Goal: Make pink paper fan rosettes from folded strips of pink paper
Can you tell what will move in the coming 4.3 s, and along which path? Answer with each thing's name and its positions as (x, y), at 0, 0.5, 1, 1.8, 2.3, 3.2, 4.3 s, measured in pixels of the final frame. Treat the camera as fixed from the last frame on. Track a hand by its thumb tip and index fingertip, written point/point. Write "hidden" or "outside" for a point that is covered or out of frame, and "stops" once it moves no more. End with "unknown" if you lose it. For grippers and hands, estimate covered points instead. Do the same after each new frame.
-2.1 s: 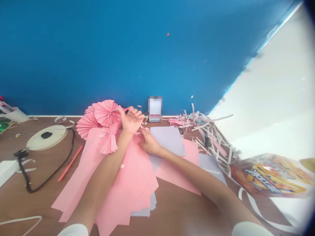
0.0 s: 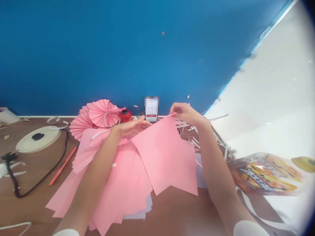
pink paper sheet: (161, 152) (164, 147) (165, 138) (176, 139) (162, 137) (160, 132) (158, 133)
left hand: (146, 120)/(153, 127) (157, 128)/(162, 136) (157, 125)/(166, 128) (152, 134)/(154, 133) (147, 129)/(149, 122) (151, 122)/(150, 107) (154, 121)/(152, 123)
right hand: (174, 116)/(173, 115) (168, 107)/(172, 106) (162, 111)/(165, 108) (160, 113)/(161, 111) (167, 111)/(165, 116) (163, 122)/(160, 120) (168, 116)/(169, 116)

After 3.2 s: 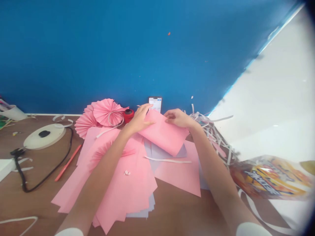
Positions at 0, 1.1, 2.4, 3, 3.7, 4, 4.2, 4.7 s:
pink paper sheet: (164, 132) (162, 133) (166, 131) (166, 133) (167, 132) (164, 135) (160, 139) (162, 137)
left hand: (155, 122)/(154, 107) (158, 121)/(156, 123) (159, 120)/(156, 124) (159, 119)/(156, 125) (159, 120)/(156, 127) (158, 123)/(155, 129) (155, 125)/(152, 130) (153, 129)/(150, 130)
right hand: (166, 122)/(163, 120) (172, 116)/(173, 116) (173, 110)/(173, 113) (173, 109)/(173, 114) (174, 110)/(175, 114) (175, 112)/(174, 113) (164, 121)/(165, 123) (158, 137)/(157, 137)

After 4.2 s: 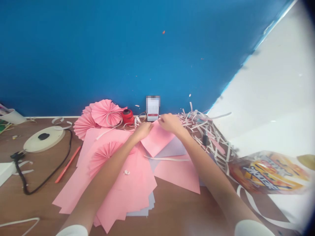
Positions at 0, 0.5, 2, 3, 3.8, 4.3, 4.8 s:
pink paper sheet: (158, 138) (160, 136) (155, 133) (163, 142) (160, 142) (161, 141) (164, 139)
long white paper strip: (166, 159) (166, 159) (166, 159) (166, 159) (166, 159) (166, 159) (151, 167)
left hand: (153, 125)/(151, 129) (151, 128)/(149, 129) (151, 122)/(151, 127) (154, 134)/(154, 134) (156, 133)/(153, 132) stops
right hand: (162, 120)/(163, 122) (157, 136)/(156, 136) (166, 137)/(166, 141) (158, 138)/(158, 142) (175, 132)/(174, 135) (172, 131)/(169, 133) (157, 167)/(160, 170)

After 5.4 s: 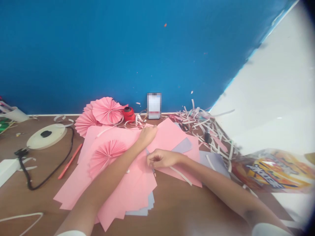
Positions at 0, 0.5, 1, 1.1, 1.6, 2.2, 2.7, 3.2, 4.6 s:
pink paper sheet: (165, 136) (164, 139) (154, 123) (153, 123) (161, 129) (169, 125) (173, 129) (171, 132) (167, 157)
left hand: (157, 129)/(155, 129) (158, 126)/(155, 131) (150, 115)/(147, 119) (154, 118)/(152, 118) (164, 120)/(158, 130) (149, 114)/(150, 109) (156, 117)/(159, 116) (153, 117)/(154, 117) (167, 133)/(159, 137)
right hand: (152, 168)/(155, 169) (166, 195)/(167, 197) (171, 120)/(169, 120) (168, 121)/(167, 121) (163, 127)/(157, 123) (174, 123)/(172, 120) (175, 121)/(172, 120) (183, 114)/(182, 118) (173, 124)/(172, 127)

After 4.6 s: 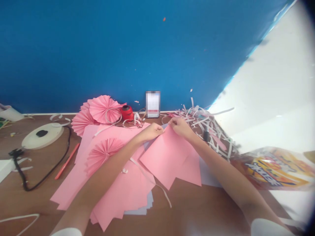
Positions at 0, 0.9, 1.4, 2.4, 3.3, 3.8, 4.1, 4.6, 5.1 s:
pink paper sheet: (166, 155) (178, 129) (164, 116) (175, 121) (157, 114) (159, 115) (158, 119) (156, 120) (159, 120)
black-handled scissors: hidden hidden hidden hidden (183, 110) (171, 115) (168, 114) (167, 114) (166, 116)
left hand: (166, 132)/(158, 136) (169, 125)/(168, 118) (154, 117)/(155, 116) (166, 129)/(165, 124) (156, 123)/(154, 118) (153, 121)/(155, 116) (152, 121)/(158, 119) stops
right hand: (172, 123)/(171, 126) (189, 105)/(187, 107) (189, 117)/(186, 116) (185, 120)/(183, 118) (181, 118)/(181, 108) (171, 122)/(170, 113) (168, 121)/(167, 113) (166, 123)/(166, 114) (165, 126)/(165, 113)

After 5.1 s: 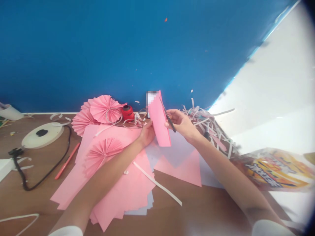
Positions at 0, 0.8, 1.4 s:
black-handled scissors: (167, 116) (164, 119) (177, 113)
right hand: (166, 126)/(166, 114) (163, 128)/(163, 116) (178, 118)/(178, 110)

